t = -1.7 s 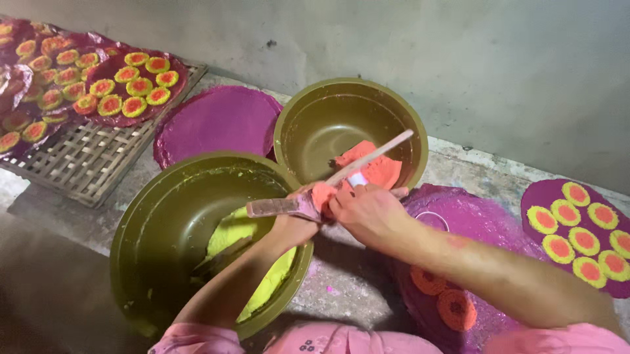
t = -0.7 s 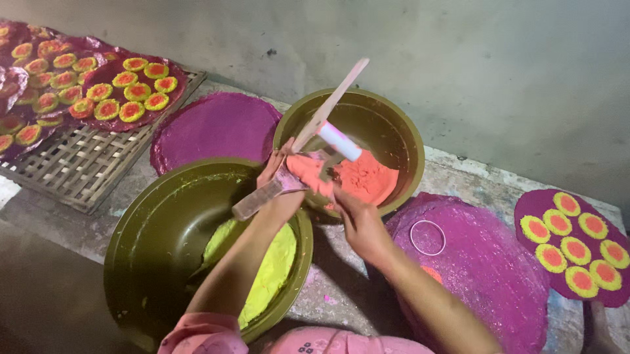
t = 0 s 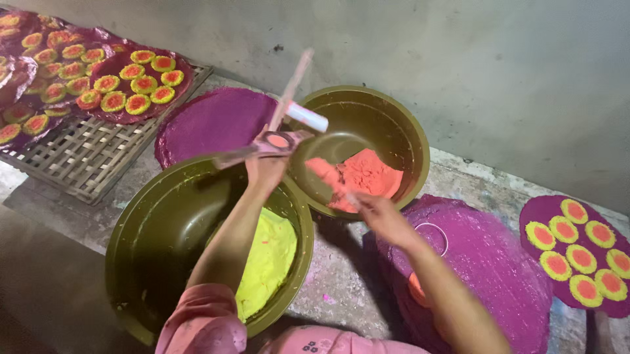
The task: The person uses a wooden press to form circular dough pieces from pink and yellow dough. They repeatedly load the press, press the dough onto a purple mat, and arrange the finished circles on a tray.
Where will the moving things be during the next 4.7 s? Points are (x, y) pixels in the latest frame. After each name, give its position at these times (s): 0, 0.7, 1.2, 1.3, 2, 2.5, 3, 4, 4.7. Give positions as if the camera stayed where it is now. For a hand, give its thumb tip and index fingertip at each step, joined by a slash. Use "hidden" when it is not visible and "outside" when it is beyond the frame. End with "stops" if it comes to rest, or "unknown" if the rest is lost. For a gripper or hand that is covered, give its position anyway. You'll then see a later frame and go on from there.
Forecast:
wooden dough press with brass barrel and white plunger: (277, 141) (342, 252) (360, 322) (385, 313) (568, 345) outside outside (455, 288) (449, 279)
flat spatula smeared with pink dough: (340, 187) (373, 191) stops
white plastic ring: (430, 240) (430, 240) (430, 240) (430, 240) (430, 240) (430, 240) (426, 299) (435, 298) (435, 298)
left hand: (291, 148)/(280, 131) (358, 274)/(349, 244) (375, 350)/(380, 302) (385, 348)/(393, 300) (392, 246)/(386, 232) (409, 311)/(401, 259) (421, 324)/(417, 264) (391, 220)/(402, 224) (398, 208)/(404, 217)
right hand: (359, 206)/(353, 196) (406, 279)/(409, 238) outside/(392, 330) outside/(400, 326) outside/(524, 348) outside outside (487, 312)/(465, 341) (475, 304)/(471, 330)

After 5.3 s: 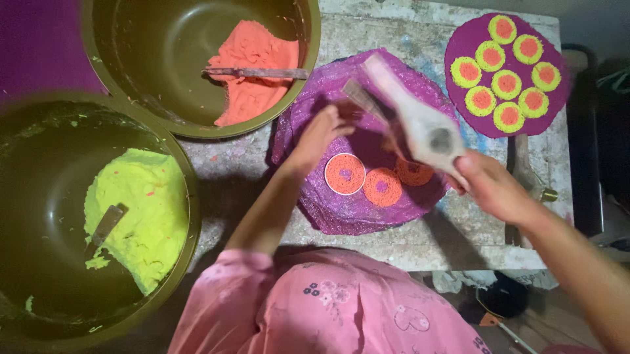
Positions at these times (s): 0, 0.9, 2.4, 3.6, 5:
wooden dough press with brass barrel and white plunger: (421, 133) (500, 187) (366, 168) (345, 155) (408, 210)
left hand: (343, 118)/(358, 101) (305, 150)/(299, 111) (269, 104)/(300, 117) (265, 117)/(280, 129) (393, 241)/(429, 173)
right hand: (462, 158)/(439, 163) (541, 238)/(462, 204) (404, 172)/(398, 208) (371, 159)/(384, 175) (451, 264)/(444, 233)

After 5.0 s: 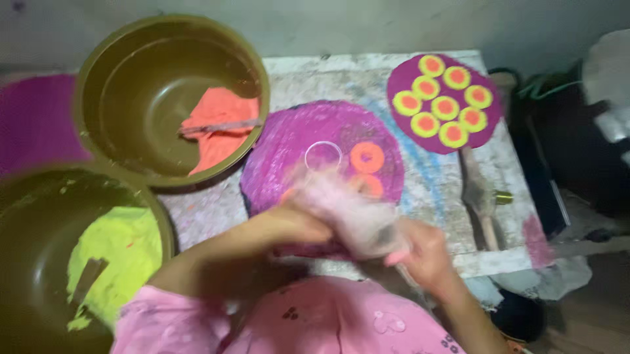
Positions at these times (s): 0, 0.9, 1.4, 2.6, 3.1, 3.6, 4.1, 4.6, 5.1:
wooden dough press with brass barrel and white plunger: (354, 218) (208, 310) (127, 134) (66, 86) (139, 123) (114, 147) (114, 154) (72, 134) (83, 119)
flat spatula smeared with pink dough: (222, 126) (222, 126) (222, 126) (224, 139) (187, 104) (146, 120) (150, 118) (147, 113) (163, 113)
lump of pink dough: (222, 125) (222, 125) (222, 125) (213, 116) (220, 116) stops
left hand: (347, 250)/(362, 182) (127, 297)/(157, 294) (136, 162)/(154, 160) (88, 88)/(81, 85) (160, 131)/(131, 95) (143, 152)/(132, 141) (134, 148)/(132, 135) (105, 126)/(96, 117) (116, 124)/(32, 88)
right hand: (396, 260)/(394, 236) (273, 311)/(293, 284) (181, 88)/(146, 44) (228, 133)/(218, 135) (197, 94)/(189, 90) (179, 100)/(154, 96) (167, 116)/(143, 108) (168, 118)/(149, 104) (184, 135)/(178, 118)

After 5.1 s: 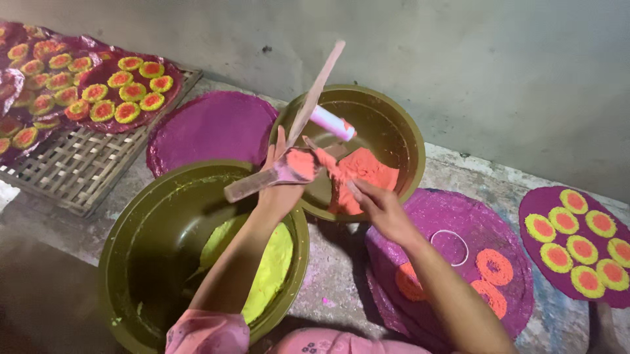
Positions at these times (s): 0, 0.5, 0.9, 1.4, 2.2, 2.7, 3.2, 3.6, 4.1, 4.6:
wooden dough press with brass barrel and white plunger: (293, 159) (275, 139) (364, 211) (358, 328) (582, 341) (587, 347) outside outside (464, 346) (447, 293)
flat spatula smeared with pink dough: (333, 169) (365, 180) (356, 186) stops
white plastic ring: (449, 248) (449, 248) (449, 248) (449, 248) (449, 248) (449, 248) (422, 263) (406, 300) stops
round purple mat with pink dough rings: (450, 267) (450, 267) (450, 267) (450, 267) (449, 276) (448, 281) stops
left hand: (309, 170)/(278, 129) (290, 154)/(292, 145) (356, 249)/(368, 235) (361, 347)/(360, 318) (391, 245)/(371, 214) (386, 309)/(358, 273) (408, 275)/(409, 271) (391, 318)/(394, 316) (390, 274)/(433, 255) (373, 234)/(383, 234)
right hand: (354, 198)/(351, 182) (374, 188)/(368, 180) (436, 186)/(413, 147) outside/(392, 352) outside/(543, 351) outside outside outside outside (486, 312)/(471, 346)

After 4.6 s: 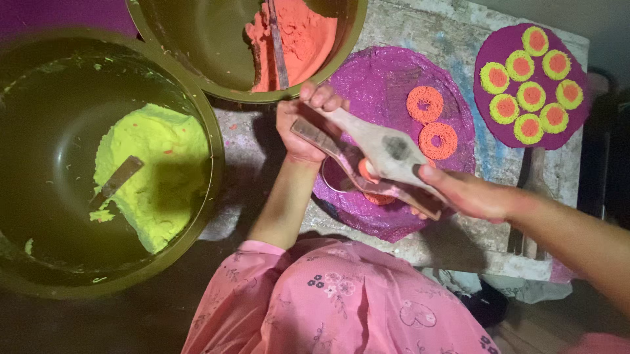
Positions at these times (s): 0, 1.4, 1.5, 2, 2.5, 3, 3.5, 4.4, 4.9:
wooden dough press with brass barrel and white plunger: (384, 155) (429, 169) (457, 175) (548, 215) (531, 218) (451, 140) (429, 125) (478, 119) (553, 170)
white plastic ring: (341, 173) (341, 173) (341, 173) (378, 150) (401, 145) (403, 144) stops
left hand: (295, 99)/(305, 98) (338, 144)/(340, 115) (340, 185)/(338, 126) (363, 175)/(373, 115) (390, 168)/(398, 109) (372, 54)/(401, 69) (353, 62)/(370, 78) (407, 76)/(423, 84) (402, 166)/(418, 153)
right hand: (423, 168)/(407, 201) (466, 192)/(434, 213) (506, 208)/(449, 196) (583, 270)/(502, 235) (571, 267)/(493, 222) (483, 157)/(456, 184) (460, 138)/(461, 174) (515, 141)/(508, 172) (595, 215)/(527, 183)

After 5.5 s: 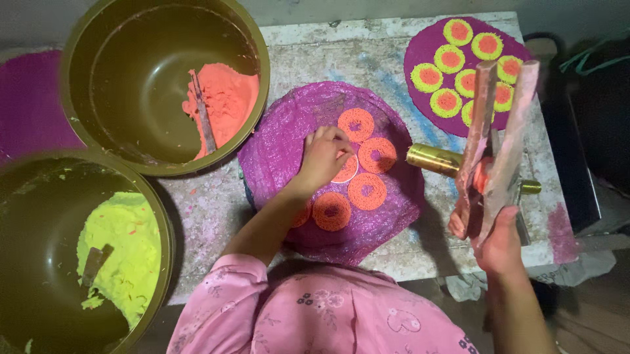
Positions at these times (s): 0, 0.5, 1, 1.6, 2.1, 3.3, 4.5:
wooden dough press with brass barrel and white plunger: (484, 169) (482, 171) (462, 166) (327, 163) (284, 144) (450, 106) (293, 323)
white plastic ring: (341, 164) (339, 162) (291, 157) (280, 161) (267, 165) stops
round purple mat with pink dough rings: (333, 171) (333, 171) (333, 171) (333, 171) (333, 171) (317, 157) (355, 218)
left hand: (350, 157)/(350, 154) (340, 187)/(339, 134) (298, 180)/(284, 130) (261, 117)/(278, 105) (210, 119)/(222, 130) (236, 167)/(236, 155) (312, 332)/(316, 298)
right hand: (522, 209)/(463, 191) (516, 208)/(458, 201) (493, 205)/(438, 197) (367, 162)/(364, 194) (308, 143)/(326, 155) (411, 159)/(413, 163) (352, 350)/(357, 289)

